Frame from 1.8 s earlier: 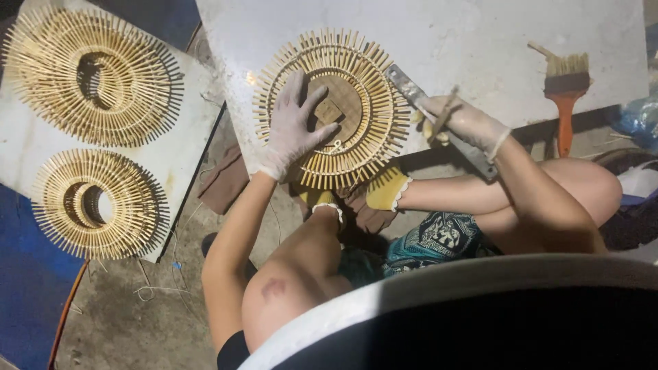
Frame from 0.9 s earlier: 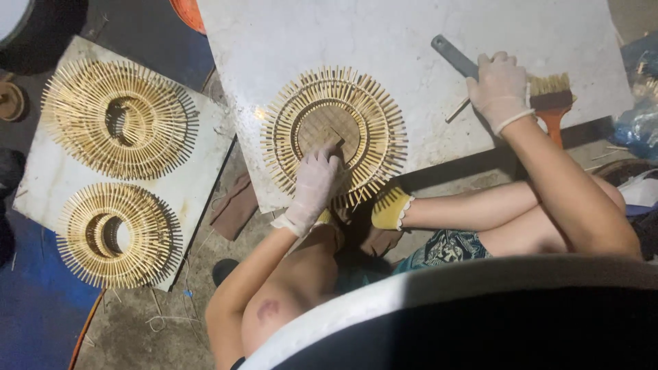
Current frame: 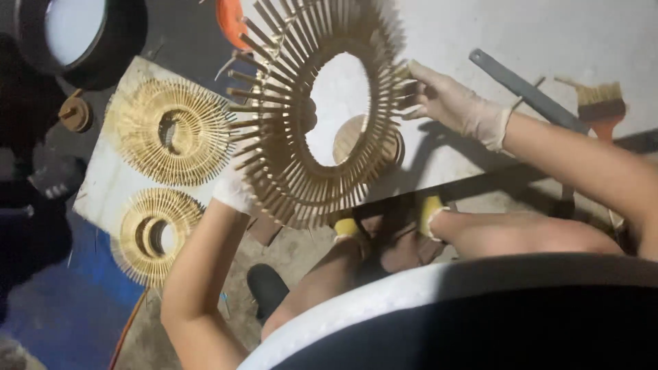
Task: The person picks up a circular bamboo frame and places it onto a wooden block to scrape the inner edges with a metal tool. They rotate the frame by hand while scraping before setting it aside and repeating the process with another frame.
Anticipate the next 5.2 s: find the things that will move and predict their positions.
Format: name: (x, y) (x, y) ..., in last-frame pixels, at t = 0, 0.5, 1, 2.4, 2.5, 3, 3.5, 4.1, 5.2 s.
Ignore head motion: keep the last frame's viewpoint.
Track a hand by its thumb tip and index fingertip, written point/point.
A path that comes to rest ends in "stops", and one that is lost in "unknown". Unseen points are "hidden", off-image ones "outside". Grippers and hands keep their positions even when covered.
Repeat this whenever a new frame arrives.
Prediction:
circular bamboo spoke frame: (321, 108) (364, 158) (369, 162) (354, 157) (356, 157) (340, 152) (339, 151) (336, 154) (336, 162)
flat grey metal blade: (528, 92) (528, 92) (528, 92) (494, 102) (493, 99) (485, 92) (434, 135) (434, 136) (447, 145)
round wooden block with handle: (368, 146) (368, 146) (368, 146) (361, 94) (364, 94) (355, 82) (354, 86) (348, 82) (322, 120)
left hand: (275, 139)/(284, 130) (277, 153)/(296, 157) (318, 167)/(323, 162) (361, 168)/(340, 147) (359, 165)/(341, 145) (362, 172)/(342, 118) (363, 175)/(340, 119) (354, 178)/(337, 137) (360, 185)/(339, 135)
right hand: (417, 70)/(393, 87) (410, 114)/(408, 118) (404, 121)/(408, 121) (484, 116)/(498, 103) (485, 114)/(498, 100) (485, 114)/(496, 103) (436, 155)/(427, 143) (431, 154)/(421, 144) (444, 158)/(443, 144)

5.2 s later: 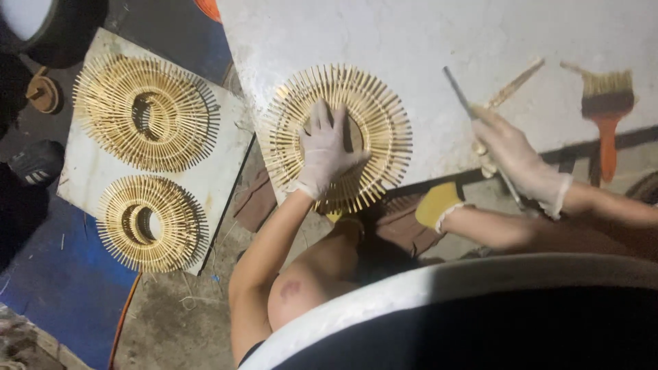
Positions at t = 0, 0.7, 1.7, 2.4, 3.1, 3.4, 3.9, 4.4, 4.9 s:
circular bamboo spoke frame: (338, 139) (333, 140) (331, 142) (329, 140) stops
flat grey metal blade: (483, 136) (429, 173) (430, 175) (430, 178) (421, 172) (437, 167) (423, 171) (439, 166) (418, 171)
round wooden block with handle: (333, 139) (330, 143) (327, 145) (325, 143) stops
left hand: (367, 163)/(340, 107) (360, 170)/(341, 108) (359, 163)/(333, 104) (359, 161)/(328, 104) (353, 168)/(334, 106) (359, 166)/(330, 106) (356, 168)/(329, 106) (352, 166)/(324, 108) (347, 167)/(322, 107)
right hand: (467, 134)/(463, 115) (431, 162)/(426, 141) (423, 167)/(417, 147) (423, 176)/(418, 155) (416, 166)/(412, 148) (434, 162)/(431, 152) (421, 155)/(414, 141) (431, 158)/(430, 141) (416, 164)/(413, 143)

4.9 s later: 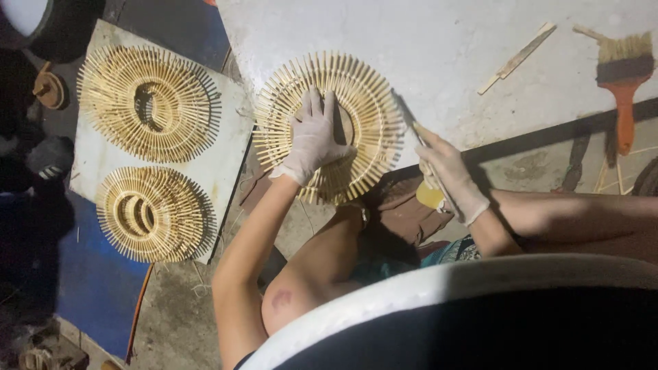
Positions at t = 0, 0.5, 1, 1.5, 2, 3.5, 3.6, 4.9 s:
flat grey metal blade: (428, 154) (447, 143) (429, 155) (434, 146) (430, 173) (430, 149) (422, 149) (424, 148)
left hand: (352, 152)/(324, 89) (356, 161)/(311, 113) (351, 158)/(312, 115) (349, 156)/(318, 105) (362, 141)/(331, 86) (358, 139)/(317, 93) (358, 139)/(317, 94) (330, 138)/(307, 111)
right hand: (425, 147)/(423, 124) (439, 138)/(438, 117) (431, 143)/(427, 122) (425, 139)/(419, 120) (429, 158)/(427, 138) (422, 138)/(418, 127) (419, 135)/(415, 133) (414, 140)/(411, 121)

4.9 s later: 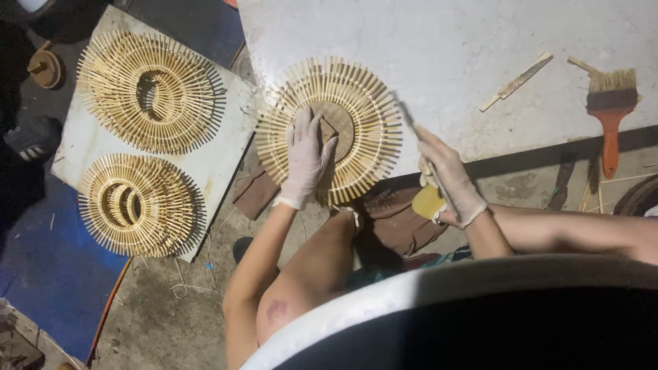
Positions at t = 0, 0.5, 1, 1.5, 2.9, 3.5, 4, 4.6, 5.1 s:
flat grey metal blade: (427, 157) (418, 169) (428, 164) (428, 160) (423, 170) (423, 171) (428, 160) (436, 152) (435, 155)
left hand: (334, 140)/(314, 112) (357, 145)/(321, 108) (333, 134)/(317, 112) (343, 135)/(320, 116) (344, 141)/(317, 120) (335, 135)/(314, 116) stops
right hand: (418, 148)/(415, 130) (413, 163)/(413, 140) (418, 160)/(416, 138) (417, 154)/(414, 133) (418, 162)/(412, 142) (424, 160)/(421, 138) (421, 151)/(415, 132) (426, 144)/(418, 124) (429, 149)/(423, 128)

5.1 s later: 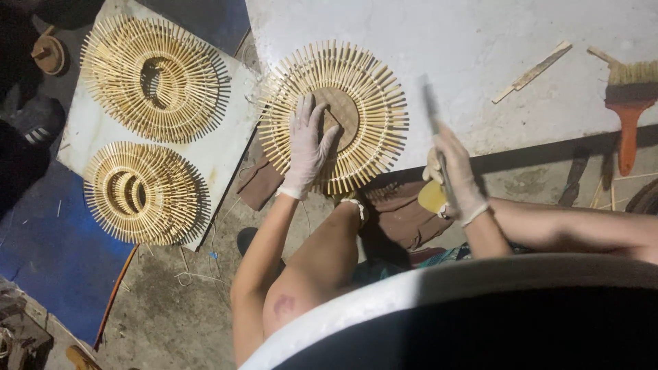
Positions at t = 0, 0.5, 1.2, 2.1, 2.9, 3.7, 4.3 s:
circular bamboo spoke frame: (333, 117) (332, 116) (336, 118) (337, 120) (344, 124) (350, 122) (337, 69)
flat grey metal blade: (440, 147) (444, 133) (442, 148) (441, 146) (449, 146) (403, 183) (536, 128)
round wooden block with handle: (329, 118) (328, 119) (332, 121) (334, 121) (339, 132) stops
left hand: (336, 130)/(322, 104) (346, 126)/(323, 103) (342, 127)/(327, 107) (340, 128)/(322, 99) (299, 130)/(263, 110) (277, 134)/(296, 130) (273, 110)/(293, 102)
right hand: (434, 141)/(428, 119) (434, 125)/(434, 104) (434, 137)/(434, 115) (429, 143)/(426, 119) (434, 142)/(428, 122) (360, 170)/(347, 153) (522, 102)/(515, 86)

